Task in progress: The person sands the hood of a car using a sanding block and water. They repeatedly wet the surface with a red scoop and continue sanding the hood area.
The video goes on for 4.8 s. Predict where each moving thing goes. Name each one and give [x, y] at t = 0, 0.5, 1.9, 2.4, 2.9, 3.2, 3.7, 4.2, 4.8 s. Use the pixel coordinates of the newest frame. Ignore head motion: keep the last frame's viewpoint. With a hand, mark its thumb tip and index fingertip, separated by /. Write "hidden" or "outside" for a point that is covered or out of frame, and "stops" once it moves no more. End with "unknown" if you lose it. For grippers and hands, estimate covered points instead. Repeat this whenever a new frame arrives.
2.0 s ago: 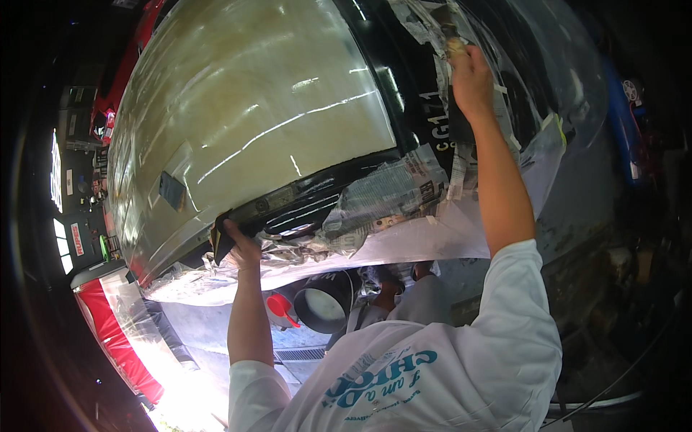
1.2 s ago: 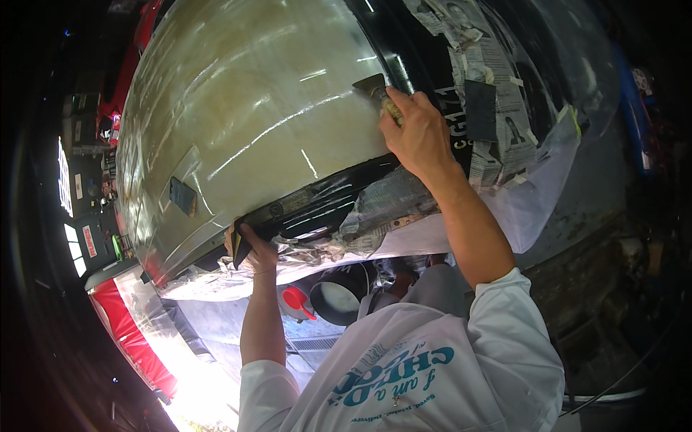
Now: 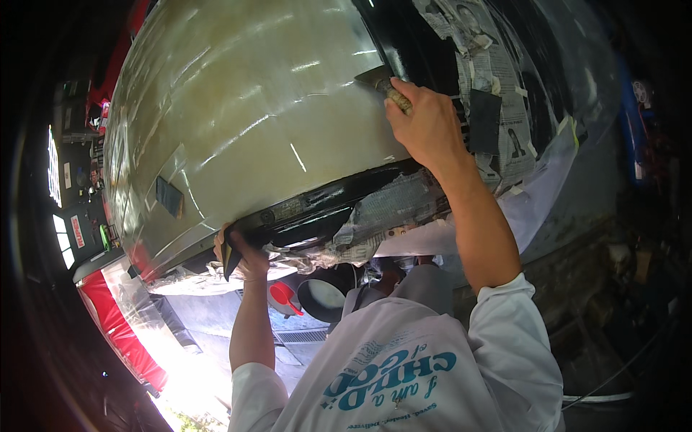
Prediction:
metal putty scraper with wooden handle: [385, 85] [386, 75] [382, 68] [418, 60] [409, 74] [407, 67] [413, 30] [378, 77] [379, 64]
right hand: [393, 102]/[398, 81] [393, 91]/[397, 71] [391, 84]/[394, 65] [420, 79]/[414, 75] [415, 89]/[413, 75] [412, 76]/[411, 63] [410, 45]/[418, 28] [384, 91]/[389, 65] [385, 77]/[390, 53]

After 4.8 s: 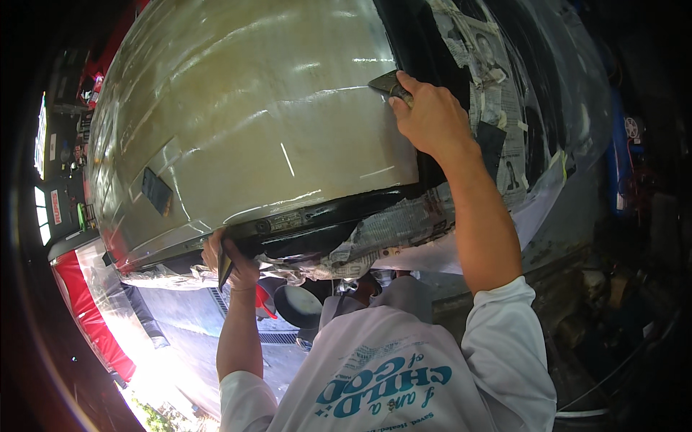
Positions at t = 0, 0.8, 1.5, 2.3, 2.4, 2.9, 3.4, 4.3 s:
metal putty scraper with wooden handle: [394, 87] [397, 83] [395, 89] [395, 80] [396, 80] [397, 76] [396, 79] [394, 73]

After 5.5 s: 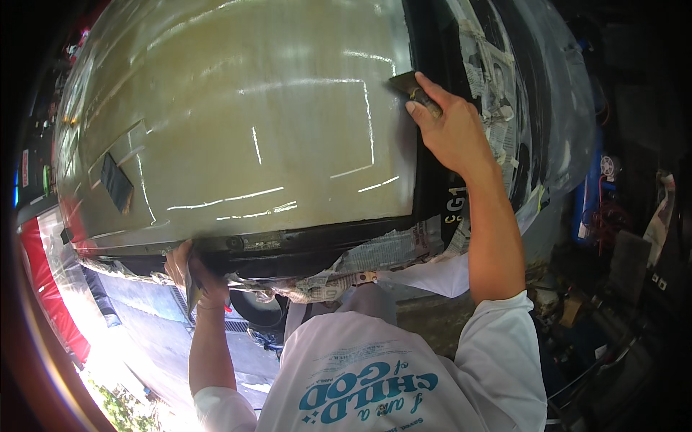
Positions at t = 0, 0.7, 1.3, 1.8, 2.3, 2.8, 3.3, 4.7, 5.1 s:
metal putty scraper with wooden handle: [412, 91] [412, 89] [408, 87] [413, 90] [409, 93] [411, 86] [408, 71] [407, 85] [408, 73]
right hand: [416, 101]/[423, 74] [415, 106]/[421, 79] [410, 103]/[417, 74] [414, 107]/[421, 77] [410, 109]/[418, 78] [408, 105]/[418, 77] [410, 92]/[417, 67] [407, 102]/[417, 74] [404, 88]/[416, 65]

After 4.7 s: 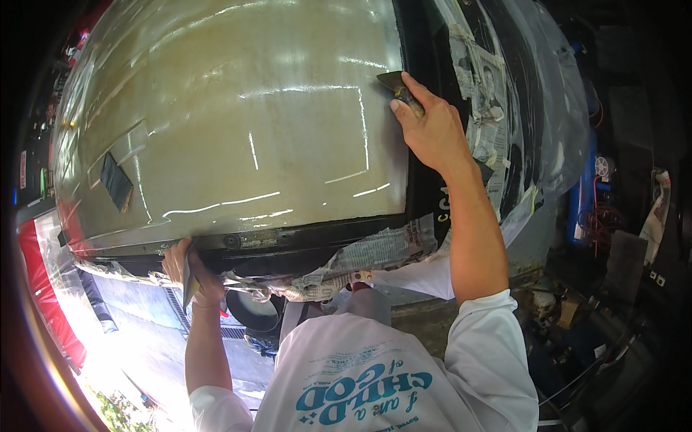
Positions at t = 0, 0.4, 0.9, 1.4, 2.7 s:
metal putty scraper with wooden handle: [399, 90] [399, 77] [401, 91] [400, 84] [396, 69]
right hand: [398, 105]/[408, 79] [396, 92]/[408, 70] [400, 106]/[410, 78] [399, 99]/[409, 74] [395, 83]/[407, 63]

